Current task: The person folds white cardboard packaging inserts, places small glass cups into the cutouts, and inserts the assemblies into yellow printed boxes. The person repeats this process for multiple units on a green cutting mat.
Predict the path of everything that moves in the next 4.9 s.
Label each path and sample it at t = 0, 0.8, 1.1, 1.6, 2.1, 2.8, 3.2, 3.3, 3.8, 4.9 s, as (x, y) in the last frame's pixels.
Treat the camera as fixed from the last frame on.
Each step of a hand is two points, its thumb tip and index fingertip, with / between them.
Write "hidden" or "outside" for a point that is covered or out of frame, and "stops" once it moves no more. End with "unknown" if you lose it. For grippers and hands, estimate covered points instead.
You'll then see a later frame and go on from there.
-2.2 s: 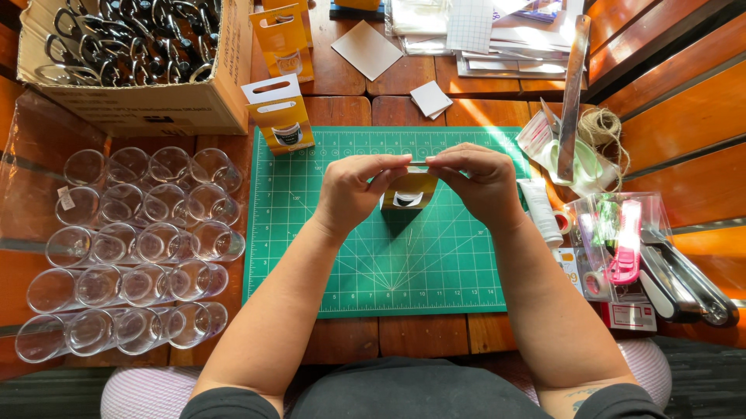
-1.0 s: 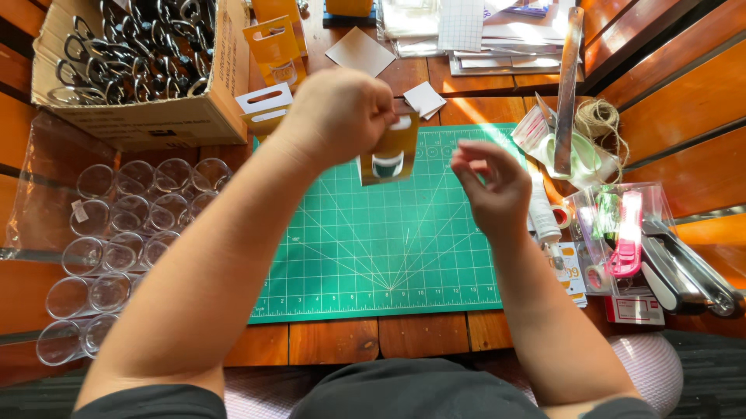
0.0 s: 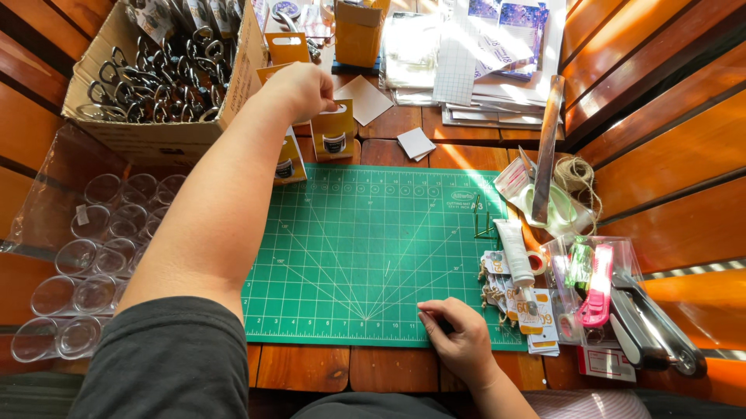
yellow printed cardboard sleeve with white handle top: (333, 128) (314, 121) stops
yellow printed cardboard sleeve with yellow handle top: (275, 77) (275, 77) (275, 77) (275, 77) (275, 77) (282, 90) (297, 14) (322, 44) (395, 135) (439, 243)
left hand: (335, 109)/(326, 111) (325, 93)/(317, 71) (401, 234)/(401, 235) (390, 242)/(389, 242) (323, 109)/(327, 109) (280, 65)/(271, 69) outside outside/(310, 8) (391, 90)/(382, 101) (394, 207)/(395, 196)
right hand: (422, 315)/(419, 308) (422, 315)/(419, 310) (415, 318)/(414, 314) (411, 322)/(410, 319) (410, 318)/(409, 315) (413, 314)/(412, 310) (413, 316)/(412, 313) (413, 316)/(411, 313) (414, 315)/(412, 313) (426, 270)/(477, 235)

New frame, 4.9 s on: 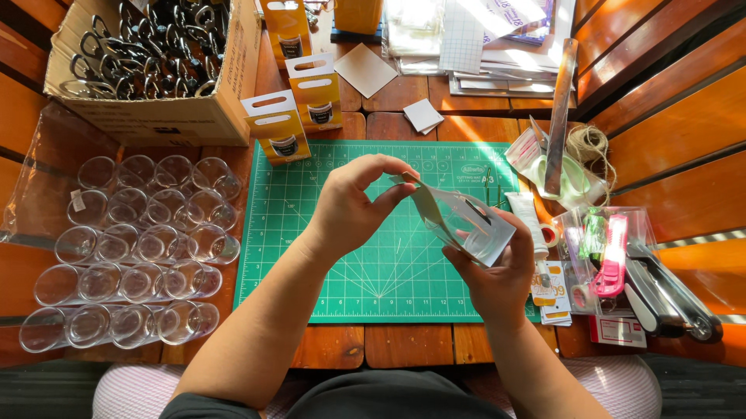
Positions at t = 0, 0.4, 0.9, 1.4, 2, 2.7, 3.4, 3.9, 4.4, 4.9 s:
yellow printed cardboard sleeve with yellow handle top: (460, 221) (461, 227) (458, 232) (455, 233) (453, 230) (362, 120) (291, 33) (289, 41) (287, 46) (282, 48)
left hand: (412, 184)/(415, 173) (405, 195)/(407, 193) (399, 201)/(401, 200) (396, 204)/(400, 202) (408, 204)/(405, 201) unknown
right hand: (443, 249)/(496, 212) (442, 253)/(492, 220) (446, 254)/(492, 224) (448, 252)/(490, 227) (451, 265)/(498, 209) (427, 262)/(434, 236) (432, 255)/(437, 234) (431, 254)/(435, 236) (432, 253)/(435, 236) (430, 253)/(431, 242)

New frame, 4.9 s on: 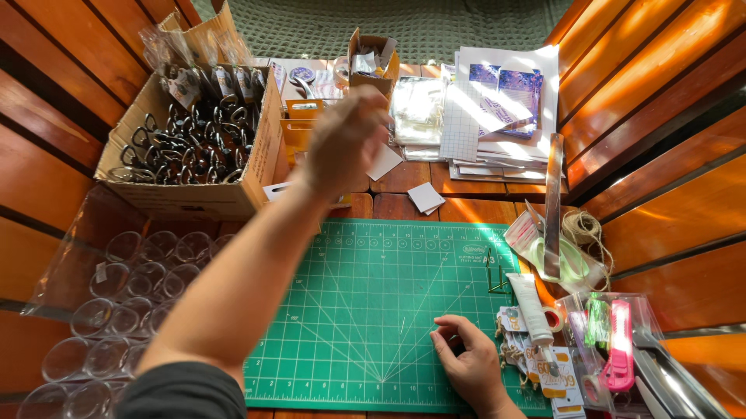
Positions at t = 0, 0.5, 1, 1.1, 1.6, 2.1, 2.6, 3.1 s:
white glue tube: (530, 307) (530, 307) (530, 307) (530, 307) (532, 297) (529, 282) (475, 286) (470, 292)
left hand: (381, 128)/(383, 125) (402, 294)/(405, 286) (404, 292)/(402, 287) (404, 291)/(402, 286) (405, 290)/(403, 284) (408, 286)/(407, 286) (442, 294)/(436, 290) (446, 285)/(430, 303)
right hand: (434, 336)/(434, 324) (431, 335)/(432, 331) (470, 343)/(474, 322) (513, 329)/(522, 307) (521, 311)/(538, 291) (535, 285)/(523, 272) (482, 277)/(474, 279) (476, 281)/(469, 282)

